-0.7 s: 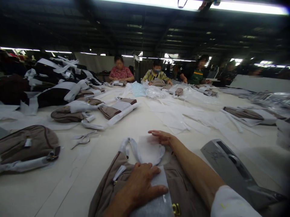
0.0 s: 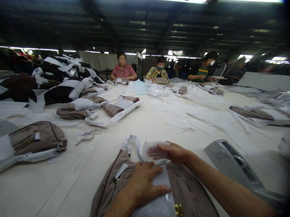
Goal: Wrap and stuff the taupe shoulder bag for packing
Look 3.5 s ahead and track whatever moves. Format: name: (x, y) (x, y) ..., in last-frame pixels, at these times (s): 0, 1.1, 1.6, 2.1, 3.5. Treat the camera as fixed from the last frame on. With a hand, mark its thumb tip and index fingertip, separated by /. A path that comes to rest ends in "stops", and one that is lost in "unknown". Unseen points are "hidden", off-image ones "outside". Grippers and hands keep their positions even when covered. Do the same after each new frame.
taupe shoulder bag: (152, 194) (150, 185) (154, 200) (153, 197) (154, 211)
white wrapping paper band: (155, 187) (159, 179) (159, 196) (154, 196) (152, 206)
left hand: (169, 190)/(164, 172) (159, 179)/(162, 170) (155, 192)/(161, 173) unknown
right hand: (158, 144)/(150, 150) (165, 150)/(153, 154) (163, 167)/(152, 173) (165, 189)/(153, 197) outside

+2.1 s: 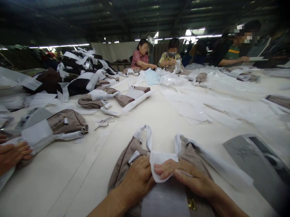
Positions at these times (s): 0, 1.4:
taupe shoulder bag: (162, 181) (163, 192)
white wrapping paper band: (164, 180) (162, 188)
right hand: (175, 176)/(163, 181) outside/(148, 202)

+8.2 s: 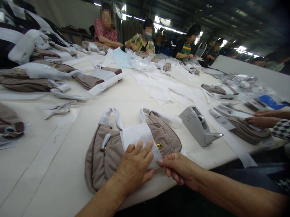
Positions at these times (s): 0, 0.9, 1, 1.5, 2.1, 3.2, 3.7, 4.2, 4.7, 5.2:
taupe shoulder bag: (136, 151) (139, 150) (140, 150) (141, 148) (136, 144) hidden hidden hidden (136, 148) (132, 148)
white wrapping paper band: (140, 145) (139, 147) (139, 150) (141, 148) (135, 141) hidden hidden hidden (136, 147) (135, 145)
piece of clear tape: hidden hidden hidden hidden hidden hidden (224, 132) (216, 148) (135, 162) (129, 159)
left hand: (152, 170)/(151, 157) (136, 172)/(141, 158) (124, 160)/(125, 150) (126, 162)/(131, 150) (124, 161)/(130, 156) unknown
right hand: (158, 160)/(164, 168) (148, 188)/(144, 161) (148, 185)/(143, 162) (149, 177)/(143, 162) (129, 168)/(129, 157) (221, 127)/(217, 124) (226, 130)/(230, 133) (219, 148)/(225, 155) (134, 155)/(137, 159) (131, 158)/(132, 159)

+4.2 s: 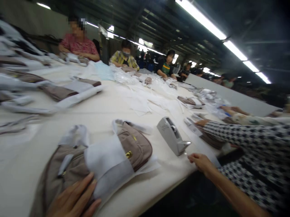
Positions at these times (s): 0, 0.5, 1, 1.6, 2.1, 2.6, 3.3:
piece of clear tape: (186, 156) (94, 185) (92, 181) (101, 194) (99, 192) hidden hidden
right hand: (188, 156)/(194, 162) (92, 176)/(99, 180) (94, 180)/(96, 181) (105, 208)/(105, 206) (111, 192)/(102, 192) (101, 199)/(96, 200) (110, 194)/(96, 182)

